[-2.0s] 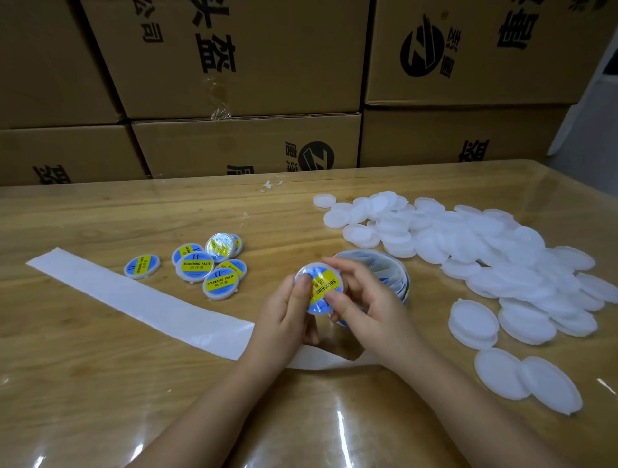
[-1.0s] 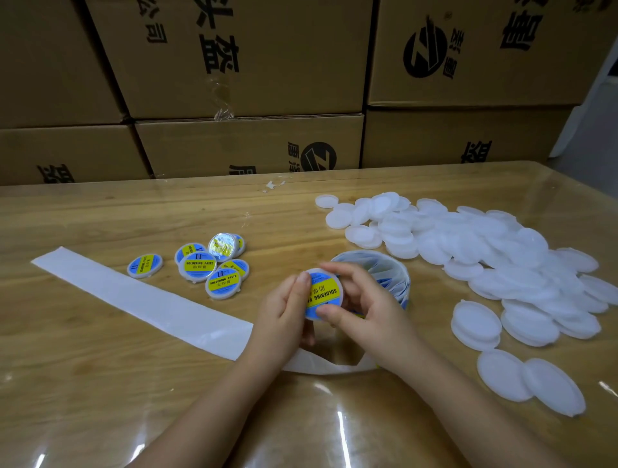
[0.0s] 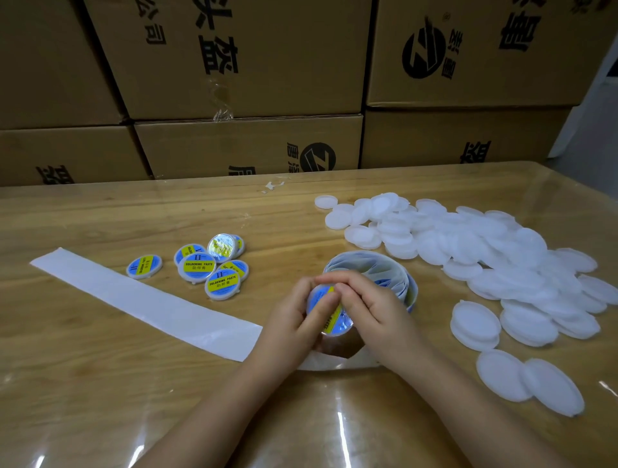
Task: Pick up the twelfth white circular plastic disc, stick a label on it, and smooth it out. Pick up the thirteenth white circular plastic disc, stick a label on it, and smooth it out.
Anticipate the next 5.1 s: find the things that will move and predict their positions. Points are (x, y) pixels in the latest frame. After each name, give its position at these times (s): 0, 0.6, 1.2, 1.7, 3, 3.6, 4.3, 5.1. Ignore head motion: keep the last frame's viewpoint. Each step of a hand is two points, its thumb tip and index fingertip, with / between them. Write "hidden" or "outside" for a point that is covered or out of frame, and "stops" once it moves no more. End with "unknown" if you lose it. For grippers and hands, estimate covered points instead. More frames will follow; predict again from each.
white plastic disc with blue and yellow label: (330, 310) (339, 308) (234, 270) (235, 274) (242, 264) stops
white plastic disc: hidden hidden hidden hidden hidden hidden (477, 281) (367, 300)
white plastic disc: (476, 321) (476, 321) (476, 321) (476, 321) (491, 335) (471, 314) (451, 293) (451, 293)
round blue and yellow label: hidden hidden hidden (396, 325) (392, 313) (392, 312) (391, 306) (378, 334)
white plastic disc: (474, 336) (474, 336) (474, 336) (474, 336) (499, 350) hidden hidden hidden
white plastic disc: (504, 375) (504, 375) (504, 375) (504, 375) (528, 390) hidden hidden hidden
left hand: (338, 295)/(340, 291) (334, 297)/(336, 300) (225, 265)/(216, 256) (233, 288)/(227, 292) (339, 316)/(344, 317) (341, 314)/(342, 313) (334, 311)/(343, 309) (365, 306)/(349, 301)
right hand: (337, 285)/(313, 278) (340, 283)/(325, 280) (357, 279)/(341, 272) (437, 250)/(417, 246) (463, 351)/(449, 310) (424, 285)/(418, 273) (480, 283)/(472, 269) (375, 303)/(376, 272)

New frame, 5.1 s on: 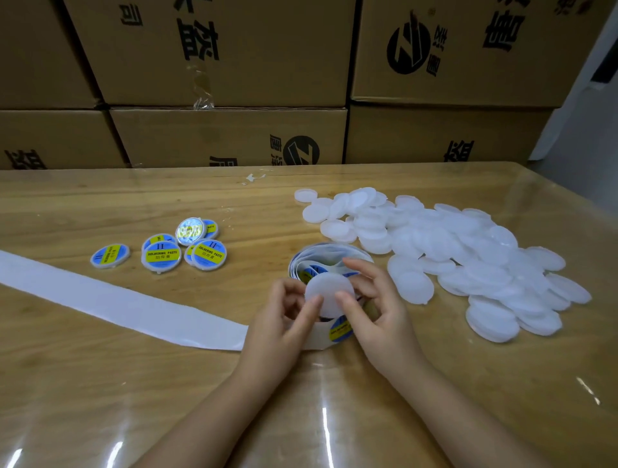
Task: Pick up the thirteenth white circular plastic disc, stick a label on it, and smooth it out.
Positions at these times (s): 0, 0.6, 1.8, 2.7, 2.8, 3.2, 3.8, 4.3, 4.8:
white plastic disc: (329, 293) (297, 284) (307, 289) (314, 294) (318, 296) (316, 294) (317, 294) (301, 285) (319, 282)
round blue and yellow label: (342, 328) (319, 329) (314, 335) (311, 344) (310, 346) (310, 355) (307, 354) (338, 323) (343, 280)
label roll with white backing strip: (331, 277) (333, 284) (340, 285) (341, 288) stops
left hand: (326, 299)/(312, 294) (296, 284)/(288, 296) (304, 274)/(294, 296) (316, 290)/(315, 307) (320, 291)/(314, 312) (314, 293)/(310, 312) (313, 288)/(319, 308) (295, 288)/(307, 286) (313, 295)/(320, 298)
right hand: (337, 296)/(338, 264) (344, 303)/(337, 279) (322, 318)/(320, 315) (312, 327)/(301, 314) (311, 328)/(302, 319) (308, 337)/(302, 322) (313, 327)/(295, 334) (336, 303)/(330, 306) (359, 276)/(360, 275)

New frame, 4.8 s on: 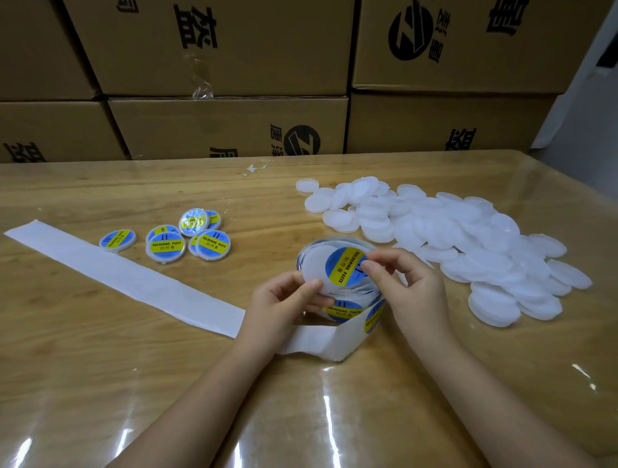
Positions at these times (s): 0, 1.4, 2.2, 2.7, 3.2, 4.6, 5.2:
white plastic disc: (323, 269) (334, 275) (329, 273) (321, 266) (324, 285) stops
round blue and yellow label: (347, 267) (339, 276) (333, 273) (321, 266) (324, 285) stops
left hand: (318, 282)/(324, 285) (329, 290)/(334, 294) (327, 284)/(332, 293) (303, 271)/(323, 285) (307, 273)/(328, 292) (298, 262)/(326, 277) (296, 261)/(325, 274)
right hand: (363, 264)/(364, 262) (350, 272)/(351, 269) (349, 268)/(367, 251) (372, 281)/(334, 265) (342, 285)/(321, 266) (329, 285)/(320, 264) (312, 299)/(302, 280)

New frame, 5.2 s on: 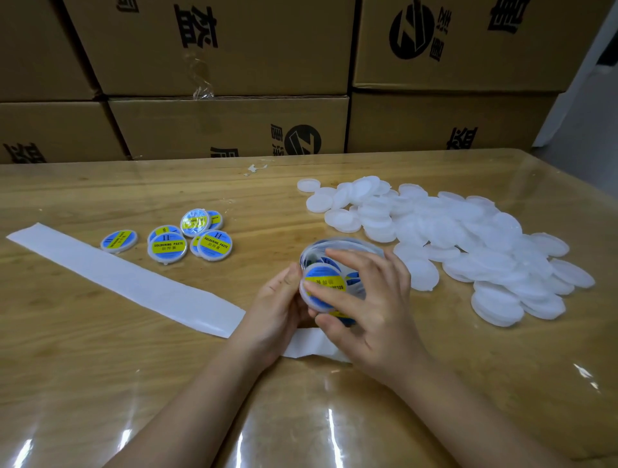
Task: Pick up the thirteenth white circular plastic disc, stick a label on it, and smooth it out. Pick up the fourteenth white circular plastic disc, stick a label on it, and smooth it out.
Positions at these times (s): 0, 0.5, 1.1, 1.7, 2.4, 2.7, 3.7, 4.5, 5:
white plastic disc: (323, 288) (323, 289) (323, 296) (334, 288) (329, 292) (333, 284) (217, 255) (207, 247) (206, 248)
white plastic disc: (421, 274) (421, 274) (421, 274) (421, 274) (421, 274) (421, 274) (421, 274) (419, 267) (419, 248)
round blue and yellow label: (323, 288) (323, 289) (323, 296) (334, 288) (329, 292) (333, 284) (217, 255) (207, 246) (206, 248)
left hand: (299, 261)/(328, 274) (303, 260)/(334, 272) (304, 260)/(337, 270) (324, 287)/(332, 279) (329, 283)/(332, 282) (333, 288)/(332, 264) (209, 262)/(195, 247) (245, 244)/(250, 253) (332, 299)/(336, 288)
right hand: (316, 299)/(305, 280) (312, 301)/(303, 278) (321, 297)/(313, 271) (347, 274)/(335, 262) (339, 289)/(333, 271) (339, 283)/(345, 264) (345, 292)/(333, 289) (402, 267)/(421, 246) (420, 244)/(418, 236)

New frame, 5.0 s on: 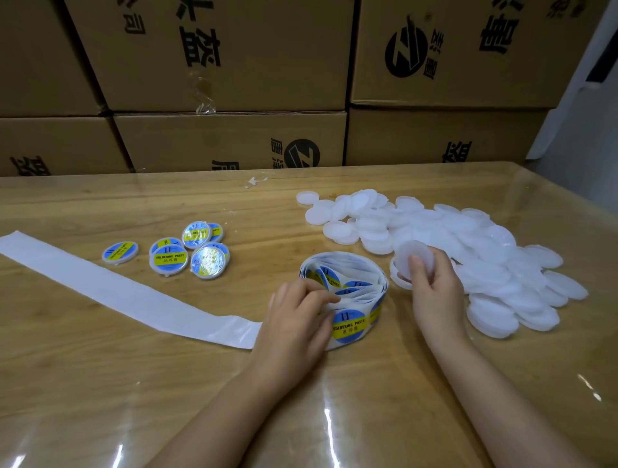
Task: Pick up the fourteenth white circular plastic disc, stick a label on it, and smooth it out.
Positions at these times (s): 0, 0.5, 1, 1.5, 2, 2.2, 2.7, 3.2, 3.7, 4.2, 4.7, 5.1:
white plastic disc: (414, 261) (339, 303) (318, 287) (304, 281) (293, 279) (313, 283) (307, 289) (320, 293) (317, 291) (310, 285) (300, 280) (290, 263)
round blue and yellow label: (349, 326) (347, 331) (341, 327) (331, 325) (323, 329) (319, 336) (313, 338) (311, 352) (311, 358) (315, 352) (318, 345) (331, 293)
label roll with white backing strip: (343, 290) (341, 290) (339, 289) (356, 289) (351, 289) (351, 290) (356, 287) (355, 288) (353, 288) (358, 289) (355, 290) (352, 294)
left hand: (330, 311)/(334, 300) (337, 303)/(333, 292) (314, 293)/(311, 301) (302, 286)/(296, 306) (290, 277)/(282, 297) (307, 283)/(295, 290) (308, 294)/(292, 304) (315, 296)/(304, 306) (312, 294)/(300, 302) (304, 289)/(294, 301) (290, 283)/(285, 300) (283, 275)/(278, 292)
right hand: (416, 257)/(414, 249) (348, 294)/(334, 278) (342, 304)/(337, 282) (336, 306)/(343, 285) (338, 312)/(337, 317) (338, 312)/(332, 319) (326, 318)/(320, 322) (319, 322)/(313, 327) (314, 333)/(290, 334) (316, 332)/(298, 326) (321, 323)/(312, 326) (355, 287)/(347, 286)

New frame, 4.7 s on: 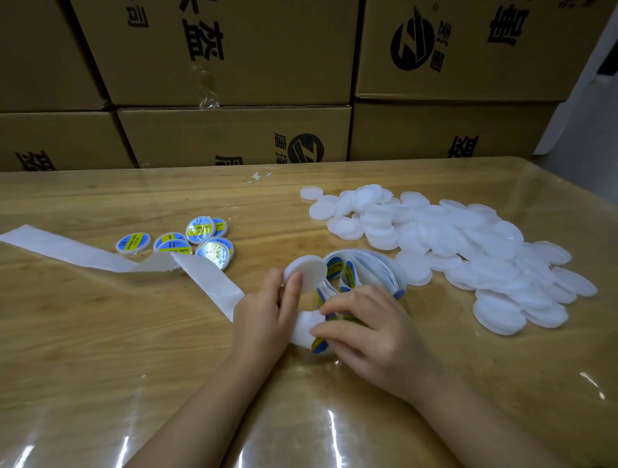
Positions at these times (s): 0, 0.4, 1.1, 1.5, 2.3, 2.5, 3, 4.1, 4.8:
white plastic disc: (305, 274) (294, 257) (336, 276) (338, 278) (342, 283) (343, 282) (332, 279) (331, 281) (341, 292)
round blue and yellow label: (323, 340) (336, 288) (343, 281) (342, 283) (346, 285) (347, 285) (333, 279) (332, 281) (342, 292)
left hand: (295, 278)/(289, 295) (288, 270)/(282, 287) (326, 290)/(336, 288) (331, 294)/(338, 289) (340, 297)/(348, 297) (340, 296)/(349, 299) (320, 284)/(334, 289) (326, 287)/(333, 294) (332, 293)/(337, 303)
right hand: (326, 318)/(317, 321) (360, 282)/(353, 281) (360, 279)/(359, 274) (357, 279)/(356, 274) (360, 282)/(360, 273) (359, 280)/(360, 275) (353, 281)/(346, 257) (353, 279)/(335, 261) (337, 290)/(339, 259)

